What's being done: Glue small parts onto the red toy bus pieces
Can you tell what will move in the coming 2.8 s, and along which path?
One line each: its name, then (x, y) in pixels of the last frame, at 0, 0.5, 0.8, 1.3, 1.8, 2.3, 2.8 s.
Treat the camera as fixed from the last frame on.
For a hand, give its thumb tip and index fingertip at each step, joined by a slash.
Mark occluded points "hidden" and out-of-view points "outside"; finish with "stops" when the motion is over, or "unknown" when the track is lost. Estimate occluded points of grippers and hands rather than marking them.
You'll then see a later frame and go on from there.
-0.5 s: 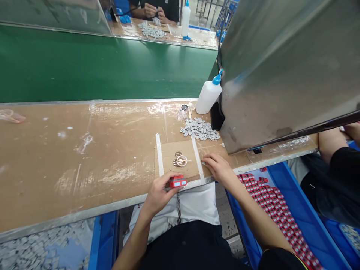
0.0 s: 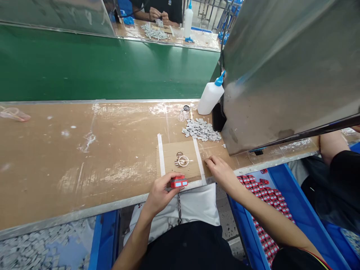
red toy bus piece: (179, 182) (180, 186) (180, 188) (180, 188) (183, 193) (183, 197) (189, 198)
small gray plastic part: (205, 161) (205, 166) (183, 182) (182, 183) (186, 189) hidden hidden
left hand: (182, 185)/(183, 177) (183, 187)/(186, 173) (184, 191)/(183, 181) (181, 188)/(184, 183) (186, 191)/(188, 188) (182, 192)/(189, 191) (182, 201)/(184, 202)
right hand: (209, 164)/(202, 164) (204, 166)/(202, 164) (181, 182)/(182, 184) (187, 185)/(183, 189) (186, 189)/(187, 192) (184, 194)/(187, 193) (184, 205)/(186, 195)

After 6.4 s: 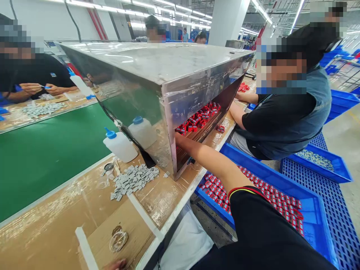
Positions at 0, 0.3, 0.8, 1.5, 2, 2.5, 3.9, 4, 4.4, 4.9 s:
red toy bus piece: hidden hidden (197, 129) outside outside outside outside (125, 269) (125, 269) outside
thin wooden glue stick: (121, 238) (121, 238) (121, 238) (121, 238) (121, 238) (121, 238) (121, 263) (121, 263) (122, 263) (119, 267)

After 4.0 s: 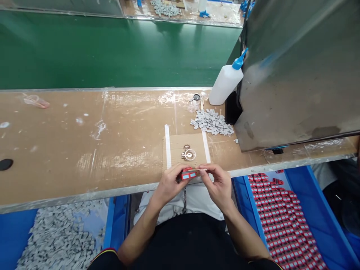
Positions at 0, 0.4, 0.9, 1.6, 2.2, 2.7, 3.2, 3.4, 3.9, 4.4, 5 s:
red toy bus piece: (189, 174) (189, 174) (188, 174) (186, 174) (186, 176) (188, 178) (188, 180) (188, 180) (187, 183) (187, 190) (191, 206)
thin wooden glue stick: (195, 170) (195, 170) (193, 171) (194, 158) stops
small gray plastic part: hidden hidden hidden hidden (210, 130) (209, 166) (191, 175) (190, 176) (190, 179) hidden hidden
left hand: (191, 175)/(193, 170) (190, 175)/(192, 170) (190, 175)/(193, 170) (189, 178)/(190, 171) (189, 179)/(190, 173) (190, 181)/(193, 166) (191, 185)/(191, 175) (190, 185)/(190, 176) (190, 186)/(190, 180) (190, 188)/(191, 188) (190, 214)/(193, 210)
right hand: (200, 170)/(197, 170) (197, 170)/(194, 171) (196, 171)/(192, 173) (211, 135)/(204, 134) (212, 136)/(206, 138) (208, 164)/(205, 160) (192, 173)/(190, 176) (191, 174)/(192, 180) (192, 181)/(193, 188) (189, 187)/(194, 189) (188, 214)/(192, 201)

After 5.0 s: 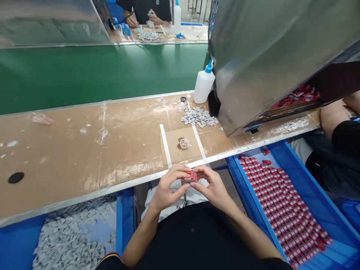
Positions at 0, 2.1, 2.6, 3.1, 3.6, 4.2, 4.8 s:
red toy bus piece: hidden hidden hidden hidden (218, 156) (203, 167) (186, 159)

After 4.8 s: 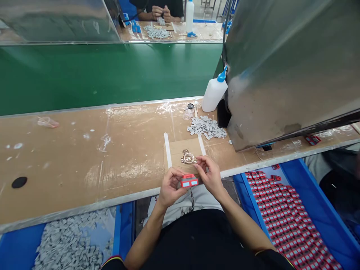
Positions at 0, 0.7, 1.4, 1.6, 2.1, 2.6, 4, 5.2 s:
thin wooden glue stick: (193, 160) (190, 158) (197, 166) (197, 169) (197, 170) (197, 168) (192, 155) (192, 155)
small gray plastic part: hidden hidden hidden hidden hidden hidden (206, 164) (190, 176)
left hand: (190, 186)/(182, 180) (191, 180)/(190, 174) (190, 177)/(191, 172) (190, 178)/(191, 173) (190, 178)/(192, 172) (190, 177)/(192, 172) (189, 179)/(192, 169) (186, 181)/(193, 174)
right hand: (194, 164)/(193, 161) (191, 157)/(187, 158) (204, 162)/(201, 161) (202, 167)/(200, 167) (201, 168)/(197, 169) (203, 163)/(200, 164) (207, 163)/(203, 163) (194, 174)/(186, 171)

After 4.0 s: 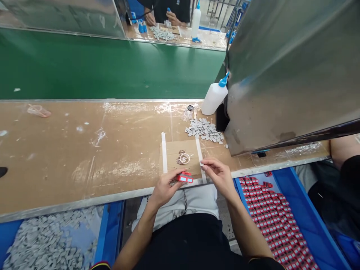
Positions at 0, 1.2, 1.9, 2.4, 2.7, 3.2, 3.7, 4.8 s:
red toy bus piece: (185, 178) (185, 181) (182, 183) (187, 185) (186, 188) (197, 191) (204, 212) (203, 192)
small gray plastic part: (202, 166) (186, 177) (185, 179) hidden hidden hidden hidden hidden
left hand: (184, 180)/(188, 171) (181, 182)/(188, 175) (181, 183)/(186, 178) (183, 185)/(188, 182) unknown
right hand: (203, 165)/(200, 165) (189, 175)/(181, 172) (191, 181)/(184, 176) (186, 184)/(188, 182) (184, 188)/(189, 186) (199, 198)/(195, 183) (199, 218)/(198, 206) (207, 192)/(209, 198)

